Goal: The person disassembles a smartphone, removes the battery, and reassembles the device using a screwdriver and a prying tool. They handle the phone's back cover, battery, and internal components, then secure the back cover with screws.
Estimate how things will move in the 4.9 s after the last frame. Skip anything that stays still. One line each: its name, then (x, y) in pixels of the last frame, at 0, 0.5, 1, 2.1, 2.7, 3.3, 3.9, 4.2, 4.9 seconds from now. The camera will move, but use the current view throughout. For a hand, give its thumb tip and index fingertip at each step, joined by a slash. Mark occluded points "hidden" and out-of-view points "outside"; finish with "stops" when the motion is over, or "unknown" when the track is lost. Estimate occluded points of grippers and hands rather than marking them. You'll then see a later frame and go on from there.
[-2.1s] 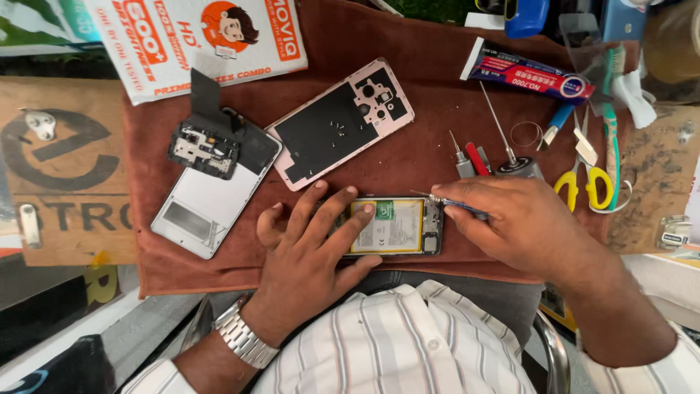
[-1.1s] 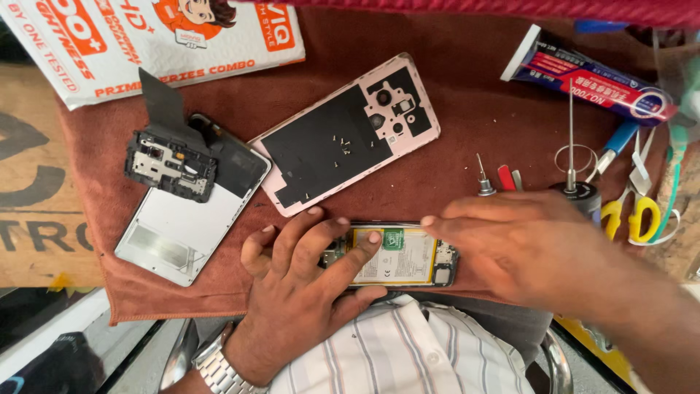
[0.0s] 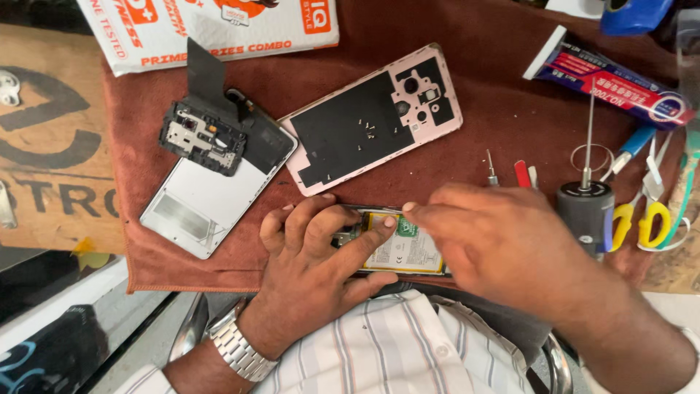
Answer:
opened smartphone with yellow-edged battery: (396, 243) (396, 243) (396, 243) (396, 243) (396, 243) (396, 243) (408, 237) (434, 199) (399, 227)
blue precision screwdriver: hidden hidden hidden (590, 224) (385, 250) (566, 170) (586, 186) stops
left hand: (394, 283)/(389, 230) (396, 284)/(389, 232) (398, 284)/(390, 231) (401, 285)/(358, 235) (399, 278)/(342, 236) (373, 290)/(347, 238) (362, 266)/(314, 204) (389, 275)/(337, 200) (379, 233)/(379, 187)
right hand: (453, 246)/(417, 214) (454, 243)/(419, 212) (431, 239)/(409, 212) (553, 226)/(557, 201) (405, 248)/(370, 199) (559, 199)/(587, 146) (417, 274)/(429, 205) (418, 259)/(477, 187) (522, 245)/(546, 226)

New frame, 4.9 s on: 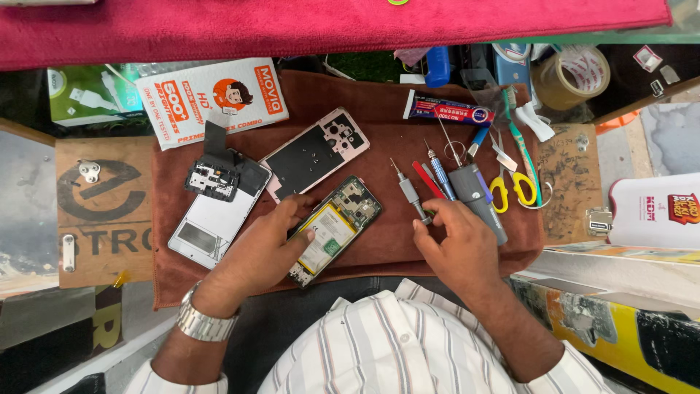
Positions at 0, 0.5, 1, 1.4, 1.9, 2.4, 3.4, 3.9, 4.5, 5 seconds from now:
black motherboard cover with graphite flap: (212, 177) (212, 177) (212, 177) (195, 175) (281, 224) (390, 254) (443, 297) (403, 261) (407, 209) (353, 202)
left hand: (315, 232)/(311, 205) (330, 266)/(301, 206) (332, 262)/(299, 206) (217, 199)/(159, 174) (271, 223)/(267, 210) (327, 254)/(301, 206) (331, 224)/(314, 193) (390, 256)/(378, 270) (328, 216)/(322, 190) (330, 224)/(338, 189)
right hand: (418, 224)/(427, 206) (411, 207)/(427, 187) (404, 188)/(418, 194) (384, 221)/(394, 222) (398, 243)/(404, 205) (426, 246)/(410, 257) (486, 291)/(469, 278) (433, 262)/(417, 258) (424, 214)/(421, 215) (361, 226)/(358, 214)

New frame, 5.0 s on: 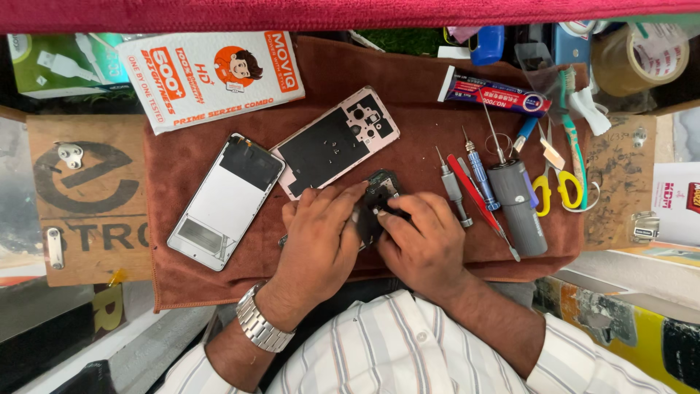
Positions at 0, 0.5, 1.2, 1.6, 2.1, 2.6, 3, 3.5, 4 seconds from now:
opened smartphone with yellow-edged battery: (359, 219) (361, 220) (355, 225) (378, 228) (371, 251) (366, 257) (337, 223) (345, 213) (346, 212)
black motherboard cover with graphite flap: (378, 199) (379, 194) (372, 198) (406, 202) (388, 232) (377, 237) (332, 186) (336, 178) (334, 179)
left hand: (351, 223)/(361, 183) (355, 222)/(350, 184) (362, 258)/(335, 190) (374, 262)/(358, 196) (358, 227)/(370, 198) (355, 227)/(375, 218) (297, 178)/(324, 173) (301, 176)/(323, 163) (291, 175)/(322, 160)
right hand: (385, 225)/(383, 213) (378, 225)/(382, 212) (377, 241)/(378, 209) (424, 214)/(415, 202) (405, 236)/(389, 230) (396, 237)/(381, 231) (370, 246)/(383, 191) (351, 211)/(351, 191) (379, 211)/(360, 185)

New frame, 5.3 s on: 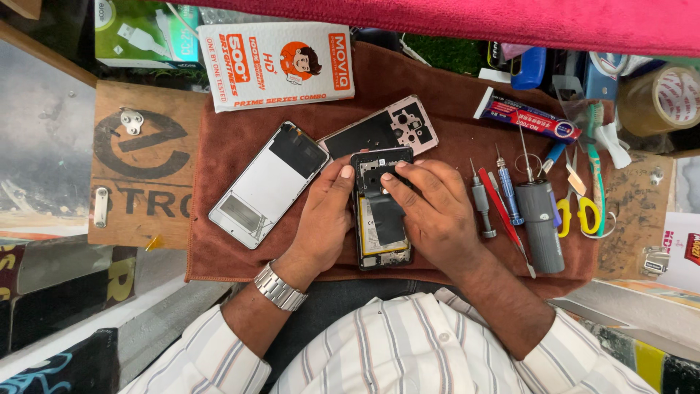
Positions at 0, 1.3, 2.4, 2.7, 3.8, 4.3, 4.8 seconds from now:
opened smartphone with yellow-edged battery: (382, 209) (379, 215) (383, 221) stops
black motherboard cover with graphite flap: (381, 174) (377, 178) (391, 187) (392, 187) (387, 182) (395, 188) (398, 187)
left hand: (346, 167)/(371, 157) (354, 171)/(369, 169) (369, 181)/(385, 172) (369, 181)/(384, 172) (366, 176)/(379, 172) (373, 182)/(386, 176) (376, 185)/(391, 183)
right hand: (403, 195)/(385, 176) (394, 198)/(379, 182) (418, 184)/(407, 181) (419, 181)/(408, 181) (412, 186)/(401, 189) (413, 180)/(402, 179) (421, 179)/(413, 183)

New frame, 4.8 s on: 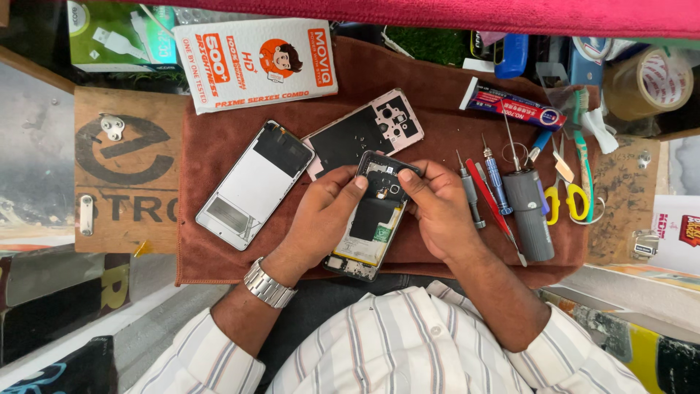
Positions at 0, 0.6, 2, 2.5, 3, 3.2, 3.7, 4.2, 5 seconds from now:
opened smartphone with yellow-edged battery: (373, 217) (373, 218) (393, 209) (459, 196) (452, 215) (449, 214) (441, 217) stops
left hand: (362, 181)/(378, 178) (367, 188)/(375, 182) (362, 204)/(375, 177) (398, 216)/(397, 187) (397, 210)/(396, 193) (397, 210)/(397, 193) (393, 204)/(395, 195) (394, 201)/(392, 207) (394, 203)/(394, 205)
right hand: (408, 173)/(400, 178) (389, 199)/(387, 174) (381, 225)/(399, 178) (499, 180)/(434, 156) (488, 190)/(423, 180) (485, 187)/(418, 179) (477, 197)/(407, 192) (471, 201)/(400, 199) (471, 201)/(402, 198)

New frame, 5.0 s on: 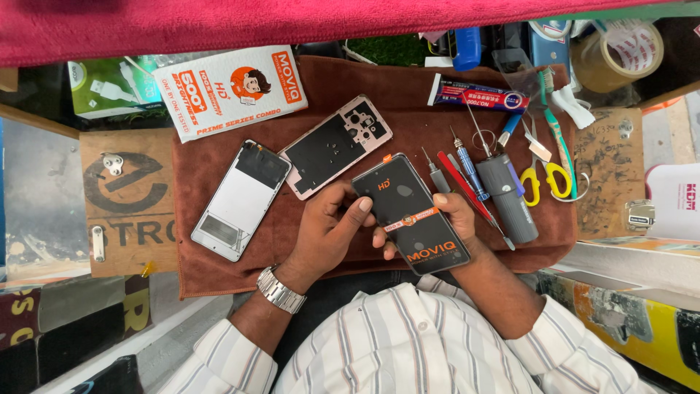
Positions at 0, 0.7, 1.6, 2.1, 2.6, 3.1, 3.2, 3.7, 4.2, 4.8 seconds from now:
opened smartphone with yellow-edged battery: (411, 214) (418, 209) (417, 210) (419, 208) (373, 197) (361, 216) (352, 213) stops
black motherboard cover with graphite flap: hidden hidden hidden hidden (384, 157) (386, 190) stops
grey precision screwdriver: (439, 181) (439, 181) (439, 181) (439, 181) (439, 181) (442, 187) (442, 185) (471, 207) (472, 219) (457, 222)
left hand: (366, 203)/(369, 204) (367, 205)/(371, 199) (368, 207)/(371, 201) (369, 206)/(371, 199) (367, 220)/(362, 189) (347, 217)/(340, 193) (335, 194)/(326, 184) (345, 150)/(343, 147) (401, 235)/(402, 227) (403, 235)/(400, 228)
right hand: (439, 193)/(376, 197) (453, 187)/(385, 182) (452, 184)/(383, 181) (455, 184)/(388, 180) (396, 213)/(397, 178) (443, 217)/(458, 211) (447, 215)/(461, 212) (483, 212)/(497, 199) (465, 224)/(500, 190) (450, 229)/(479, 191)

